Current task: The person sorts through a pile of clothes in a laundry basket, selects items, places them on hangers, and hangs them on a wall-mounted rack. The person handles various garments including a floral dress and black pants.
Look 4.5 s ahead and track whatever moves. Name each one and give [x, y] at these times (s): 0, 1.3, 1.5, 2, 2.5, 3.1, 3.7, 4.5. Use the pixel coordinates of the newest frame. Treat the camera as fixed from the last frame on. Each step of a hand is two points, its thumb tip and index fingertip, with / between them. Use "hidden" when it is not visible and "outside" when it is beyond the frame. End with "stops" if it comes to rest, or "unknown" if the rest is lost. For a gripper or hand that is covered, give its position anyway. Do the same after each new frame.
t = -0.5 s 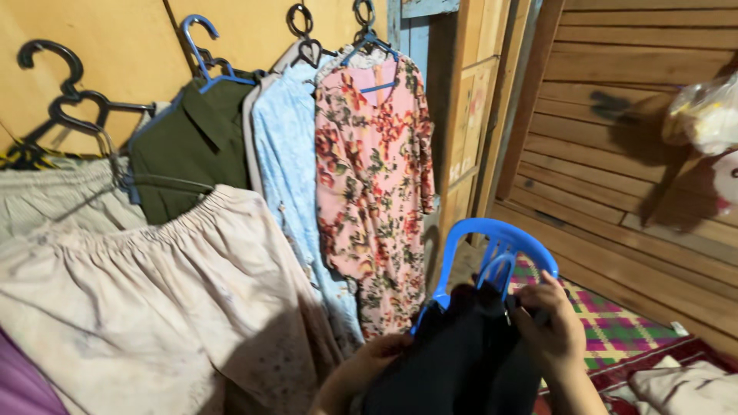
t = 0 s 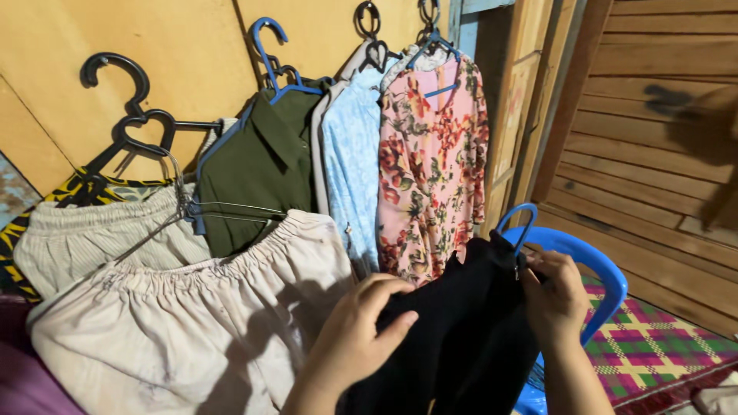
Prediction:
black pants on a blue hanger: [455, 340] [478, 208] [475, 209] [475, 213] [490, 207] [465, 232] stops
left hand: [411, 318]/[405, 290] [448, 150]/[440, 149] [433, 161]/[425, 166] [433, 179]/[424, 185] [471, 177]/[466, 169] [457, 206]/[459, 200] [482, 266]/[490, 265] [556, 359]/[569, 366]
right hand: [522, 269]/[535, 267] [485, 134]/[488, 126] [480, 137]/[482, 129] [478, 146]/[479, 136] [490, 154]/[494, 132] [540, 201]/[538, 195] [643, 294]/[636, 289] outside

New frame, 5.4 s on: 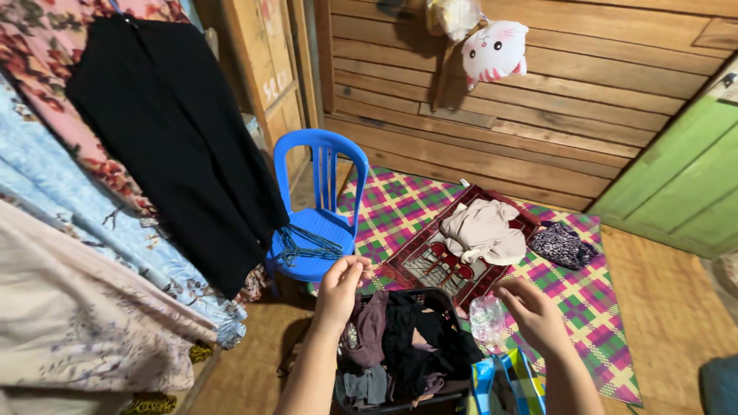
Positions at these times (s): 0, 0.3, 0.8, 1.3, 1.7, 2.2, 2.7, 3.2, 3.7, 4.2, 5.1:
left hand: [359, 265]/[368, 264] [358, 264]/[368, 264] [323, 260]/[332, 260] [311, 253]/[320, 255] [323, 261]/[330, 263] [356, 276]/[363, 279] [422, 299]/[429, 296] [430, 318]/[434, 315] [396, 330]/[400, 328] [385, 340]/[387, 339] [408, 350]/[407, 331]
right hand: [501, 292]/[494, 287] [467, 276]/[462, 272] [441, 264]/[437, 265] [428, 291]/[427, 292] [432, 332]/[431, 334] [496, 383]/[493, 383] [558, 389]/[553, 390] [557, 384]/[551, 385] [469, 357]/[467, 359] [434, 358]/[434, 349] [401, 403]/[394, 393]

